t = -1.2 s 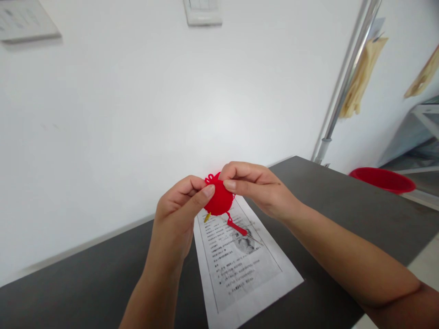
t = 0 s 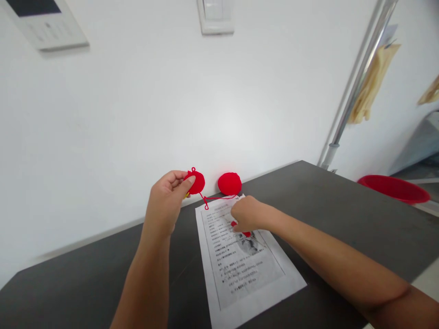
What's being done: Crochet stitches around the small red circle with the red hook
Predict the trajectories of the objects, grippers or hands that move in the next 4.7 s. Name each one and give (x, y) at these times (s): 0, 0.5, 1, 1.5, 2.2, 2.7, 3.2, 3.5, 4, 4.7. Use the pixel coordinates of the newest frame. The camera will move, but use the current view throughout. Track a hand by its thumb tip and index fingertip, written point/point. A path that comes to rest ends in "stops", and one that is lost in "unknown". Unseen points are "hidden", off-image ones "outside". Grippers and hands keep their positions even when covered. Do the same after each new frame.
small red crocheted circle: (195, 183) (195, 183) (203, 188) (204, 190) (213, 195) (223, 195) (227, 196) (228, 199) (233, 198) (238, 183)
red-handled crochet hook: (243, 231) (244, 229) (258, 189) (263, 174) (266, 181) (255, 185) (257, 178) (259, 180) (263, 177) (269, 169)
left hand: (199, 176)/(193, 177) (196, 174)/(184, 157) (202, 175)/(203, 174) (205, 177)/(207, 175) (216, 186)/(213, 178) (223, 184)/(212, 172) (230, 191)/(225, 189) (220, 186)/(215, 188) (206, 183)/(202, 192) (203, 198)/(200, 199)
right hand: (229, 231)/(245, 222) (240, 231)/(228, 227) (245, 184)/(236, 180) (244, 182)/(244, 181) (236, 188)/(247, 186) (224, 188)/(227, 182) (228, 186)/(231, 180) (229, 189)/(233, 183) (233, 188)/(238, 182) (240, 174)/(247, 170)

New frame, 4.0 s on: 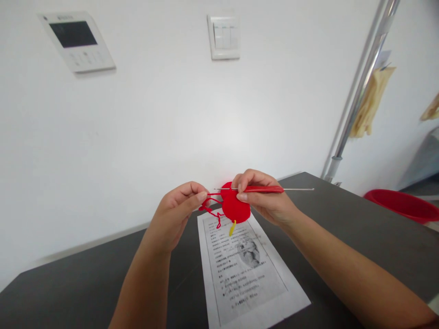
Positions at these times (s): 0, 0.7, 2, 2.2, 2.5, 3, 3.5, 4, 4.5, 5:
small red crocheted circle: (236, 207) (241, 194) (225, 208) (229, 201) (228, 207) (226, 210) (228, 208) (223, 220) (241, 208) (238, 202)
red-handled crochet hook: (265, 189) (270, 182) (259, 200) (264, 200) (266, 202) (263, 202) (260, 197) (256, 218) (266, 190) (264, 186)
left hand: (211, 192)/(206, 200) (206, 206)/(204, 207) (206, 198)/(203, 177) (202, 197)/(218, 194) (206, 200)/(225, 190) (230, 202)/(227, 192) (226, 198)/(228, 189) (216, 193)/(221, 203) (196, 182)/(199, 203) (208, 176)/(220, 183)
right hand: (236, 197)/(241, 192) (243, 185)/(250, 181) (229, 200)/(233, 201) (233, 195)/(236, 198) (232, 200)/(237, 204) (231, 203)/(234, 203) (226, 199)/(231, 197) (224, 215)/(228, 215) (236, 200)/(243, 197) (235, 195)/(242, 192)

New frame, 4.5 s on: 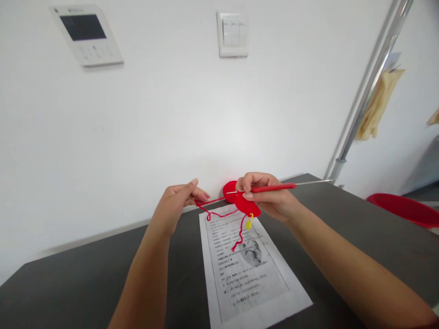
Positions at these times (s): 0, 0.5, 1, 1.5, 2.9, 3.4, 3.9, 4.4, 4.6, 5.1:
small red crocheted circle: (248, 205) (245, 199) (248, 187) (251, 191) (236, 203) (230, 201) (224, 209) (219, 208) (220, 207) (222, 213)
red-handled crochet hook: (274, 187) (271, 184) (278, 174) (279, 177) (274, 208) (267, 214) (266, 218) (270, 196) (273, 192) (273, 191)
left hand: (201, 179)/(204, 200) (214, 173)/(226, 180) (107, 168)/(133, 160) unknown
right hand: (243, 197)/(249, 195) (242, 192)/(248, 189) (247, 181)/(252, 178) (249, 182)/(256, 179) (240, 194)/(244, 199) (239, 204)/(235, 202) (238, 207)/(230, 210) (241, 201)/(240, 199) (244, 197)/(243, 194) (245, 198)/(244, 194)

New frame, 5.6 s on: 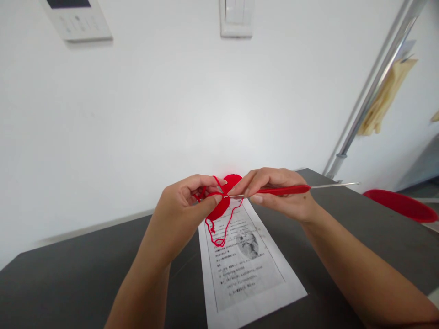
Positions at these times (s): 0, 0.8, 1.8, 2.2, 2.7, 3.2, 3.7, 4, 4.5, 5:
small red crocheted circle: (217, 207) (217, 199) (224, 199) (223, 192) (213, 190) (221, 203) (214, 204) (220, 209) (223, 196) (216, 209)
red-handled crochet hook: (284, 190) (279, 217) (267, 216) (253, 216) (267, 200) (275, 178) (268, 199) (269, 201) (266, 201) (260, 212)
left hand: (223, 196)/(225, 187) (217, 189)/(221, 186) (229, 187)/(221, 170) (228, 182)/(218, 164) (212, 182)/(214, 166) (225, 193)/(224, 178) (224, 196)/(221, 180) (234, 205)/(229, 181) (225, 188)/(221, 166) (228, 198)/(232, 183)
right hand: (249, 199)/(246, 203) (242, 204)/(238, 208) (236, 205)/(228, 197) (231, 198)/(225, 195) (236, 194)/(226, 192) (250, 185)/(244, 184) (237, 201)/(230, 201) (236, 205)/(230, 205) (235, 194)/(231, 195) (229, 206)/(225, 204)

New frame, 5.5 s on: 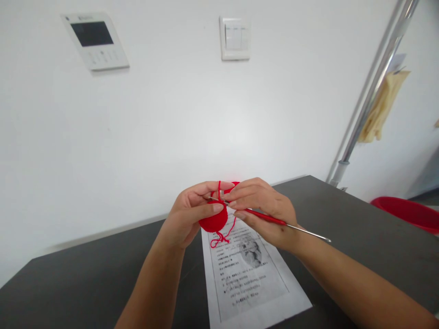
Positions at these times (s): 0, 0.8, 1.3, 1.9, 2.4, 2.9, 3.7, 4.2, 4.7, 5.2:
small red crocheted circle: (213, 218) (196, 218) (197, 224) (199, 225) (218, 218) (221, 214) (223, 218) (224, 219) (223, 216) (220, 210)
red-handled crochet hook: (264, 217) (278, 216) (278, 210) (280, 201) (273, 219) (276, 198) (274, 192) (284, 195) (286, 200) (280, 218)
left hand: (228, 206)/(231, 188) (212, 211)/(222, 201) (212, 219)/(221, 208) (214, 221)/(220, 212) (234, 209)/(232, 191) (227, 199)/(224, 192) (226, 203)/(225, 194) (227, 206)/(227, 197) (222, 202)/(223, 193) (216, 198)/(223, 192)
right hand: (234, 215)/(227, 212) (246, 222)/(238, 220) (250, 221)/(243, 219) (251, 213)/(247, 211) (242, 218)/(232, 217) (250, 201)/(243, 200) (252, 198)/(247, 197) (258, 203)/(255, 209) (253, 204)/(248, 212) (244, 212)/(236, 219)

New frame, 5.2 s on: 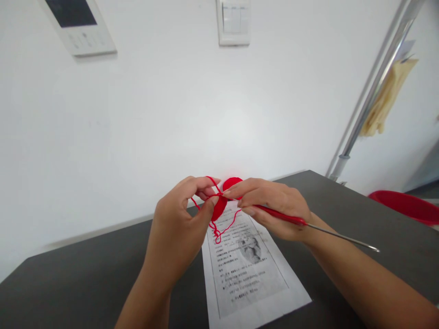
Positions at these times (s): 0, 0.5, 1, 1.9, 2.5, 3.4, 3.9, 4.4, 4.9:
small red crocheted circle: (217, 207) (219, 199) (224, 198) (216, 198) (220, 204) (224, 201) (219, 214) (194, 215) (193, 221)
red-handled crochet hook: (281, 217) (267, 216) (257, 222) (281, 182) (275, 205) (252, 221) (271, 211) (276, 210) (285, 203)
left hand: (213, 195)/(220, 189) (222, 192)/(217, 177) (230, 187)/(222, 172) (218, 189)/(217, 181) (226, 195)/(226, 189) (229, 192)/(219, 169) (228, 203)/(237, 183) (208, 201)/(220, 180) (208, 212)/(220, 198)
right hand: (243, 210)/(234, 217) (235, 210)/(228, 206) (234, 207)/(229, 202) (248, 181)/(247, 186) (241, 206)/(229, 202) (227, 205)/(222, 204) (235, 215)/(229, 211) (242, 213)/(234, 211) (255, 217)/(246, 214)

